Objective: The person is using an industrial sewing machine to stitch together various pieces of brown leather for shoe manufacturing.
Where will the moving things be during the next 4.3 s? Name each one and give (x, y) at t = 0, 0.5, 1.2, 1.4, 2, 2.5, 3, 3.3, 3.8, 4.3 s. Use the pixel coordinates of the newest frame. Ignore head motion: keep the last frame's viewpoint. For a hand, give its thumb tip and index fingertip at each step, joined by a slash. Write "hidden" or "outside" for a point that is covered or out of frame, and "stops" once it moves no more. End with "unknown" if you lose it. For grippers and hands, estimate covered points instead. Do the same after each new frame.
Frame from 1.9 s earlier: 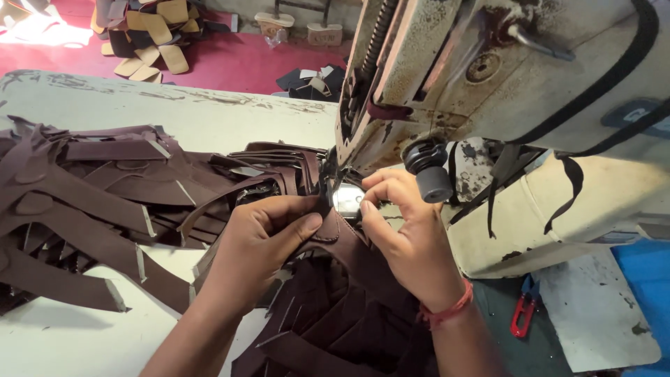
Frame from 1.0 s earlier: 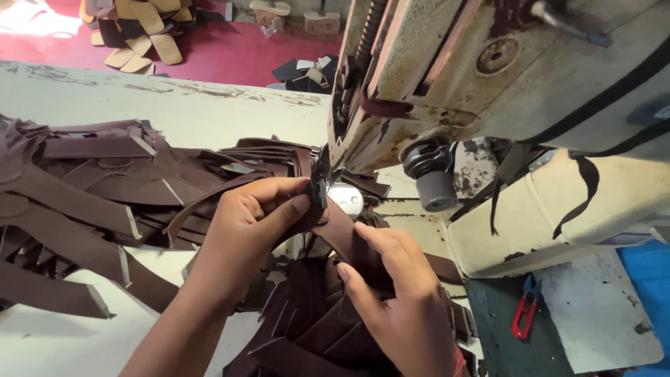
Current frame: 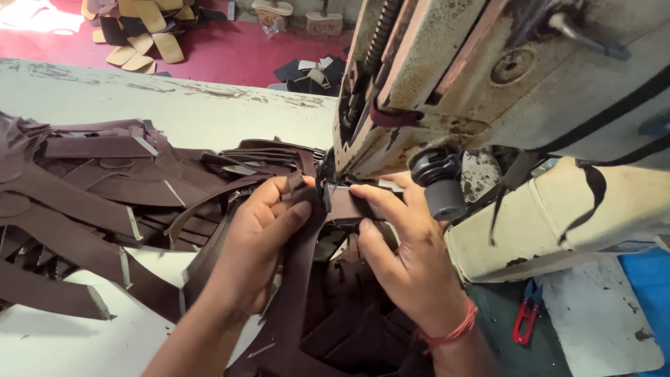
brown leather sandal strap: (318, 207) (321, 211) (314, 213) (316, 211) (324, 214) (330, 215) (336, 221) (337, 220) (326, 203) (302, 195)
left hand: (305, 209)/(313, 182) (307, 214)/(305, 190) (303, 181)/(309, 181) (311, 176)/(316, 177) (338, 161)/(348, 158) (279, 189)/(286, 185) (309, 209)/(313, 212) (306, 205)/(310, 217) (295, 214)/(295, 238) (305, 238)/(310, 254)
right hand: (366, 230)/(355, 195) (332, 293)/(332, 243) (339, 290)/(334, 241) (337, 292)/(333, 240) (343, 287)/(338, 234) (361, 285)/(349, 238) (380, 276)/(363, 236) (385, 264)/(365, 227) (391, 215)/(364, 196) (372, 177)/(365, 166)

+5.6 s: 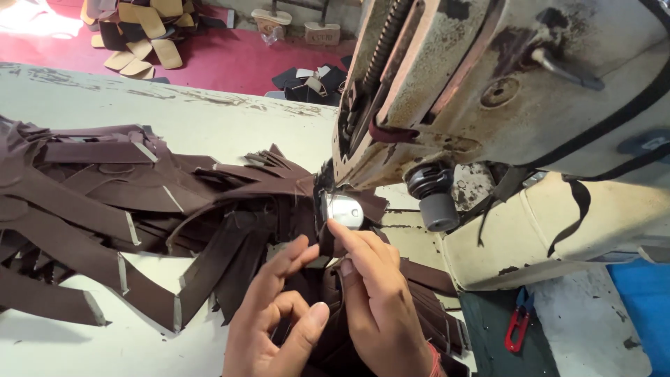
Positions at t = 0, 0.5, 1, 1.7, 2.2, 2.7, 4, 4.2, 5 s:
brown leather sandal strap: (283, 191) (265, 176) stops
brown leather sandal strap: hidden hidden hidden hidden hidden (330, 339) (330, 307) (332, 296) (328, 237)
left hand: (321, 318)/(300, 246) (312, 278)/(295, 216) (333, 360)/(348, 338) (323, 345)/(328, 315) outside/(314, 352) (313, 352)/(302, 351) (311, 293)/(310, 290) (308, 301)/(308, 277) (305, 229)/(308, 215)

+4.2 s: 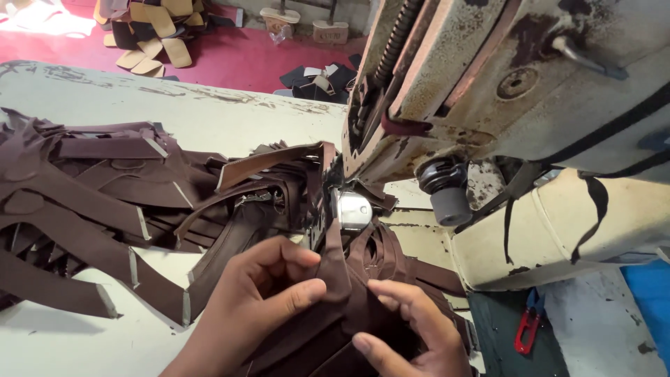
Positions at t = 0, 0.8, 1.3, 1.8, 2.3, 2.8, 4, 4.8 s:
brown leather sandal strap: (340, 291) (342, 228) (331, 208) (331, 209) (344, 220) (343, 211) (317, 192) (324, 186)
left hand: (317, 295)/(317, 272) (314, 223)/(317, 209) (316, 207)/(337, 186) (318, 221)/(316, 191) (316, 232)/(278, 216) (288, 200)/(300, 224) (307, 241)/(307, 253) (326, 256)/(323, 256)
right hand: (363, 346)/(369, 290) (348, 276)/(357, 230) (353, 247)/(353, 206) (333, 288)/(344, 242) (365, 288)/(358, 245) (385, 264)/(371, 231) (386, 194)/(380, 188) (349, 254)/(342, 217)

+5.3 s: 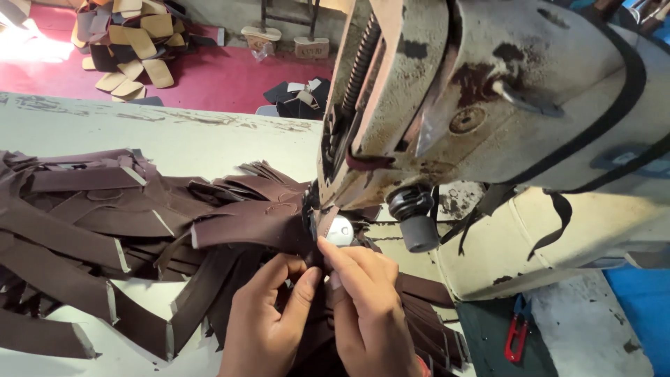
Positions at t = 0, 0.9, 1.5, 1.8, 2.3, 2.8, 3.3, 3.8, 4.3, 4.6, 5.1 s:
brown leather sandal strap: (288, 225) (239, 187) stops
brown leather sandal strap: hidden (335, 309) (334, 333) (316, 330) (328, 313) (327, 296) (315, 264) (305, 243) (307, 246) (305, 250) (306, 251)
left hand: (313, 283)/(311, 278) (302, 312)/(292, 267) (326, 314)/(330, 318) (310, 279)/(319, 304) (308, 302)/(309, 297) (304, 300)/(305, 276) (290, 254)/(300, 235) (288, 234)/(312, 213) (296, 258)/(289, 223) (261, 223)/(275, 233) (269, 237)/(276, 254)
right hand: (333, 289)/(319, 246) (340, 333)/(345, 283) (359, 365)/(351, 345) (356, 374)/(343, 348) (346, 365)/(353, 313) (345, 345)/(350, 289) (322, 310)/(332, 260) (323, 283)/(328, 237) (310, 331)/(322, 280) (328, 324)/(327, 276) (338, 321)/(333, 280)

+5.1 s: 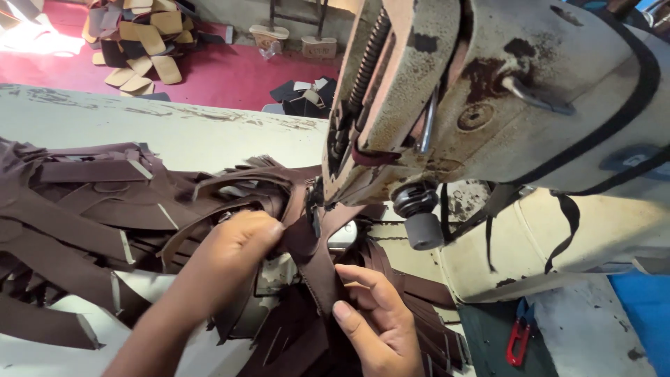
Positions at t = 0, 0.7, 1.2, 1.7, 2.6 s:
brown leather sandal strap: (309, 243) (312, 245) (315, 237) (290, 217) (270, 226)
left hand: (272, 228)/(279, 245) (276, 232)/(279, 240) (273, 229)/(268, 242) (286, 268)/(278, 281) (279, 250)/(283, 275)
right hand: (340, 313)/(335, 272) (353, 301)/(344, 263) (365, 275)/(348, 243) (367, 210)/(359, 196) (322, 290)/(311, 244)

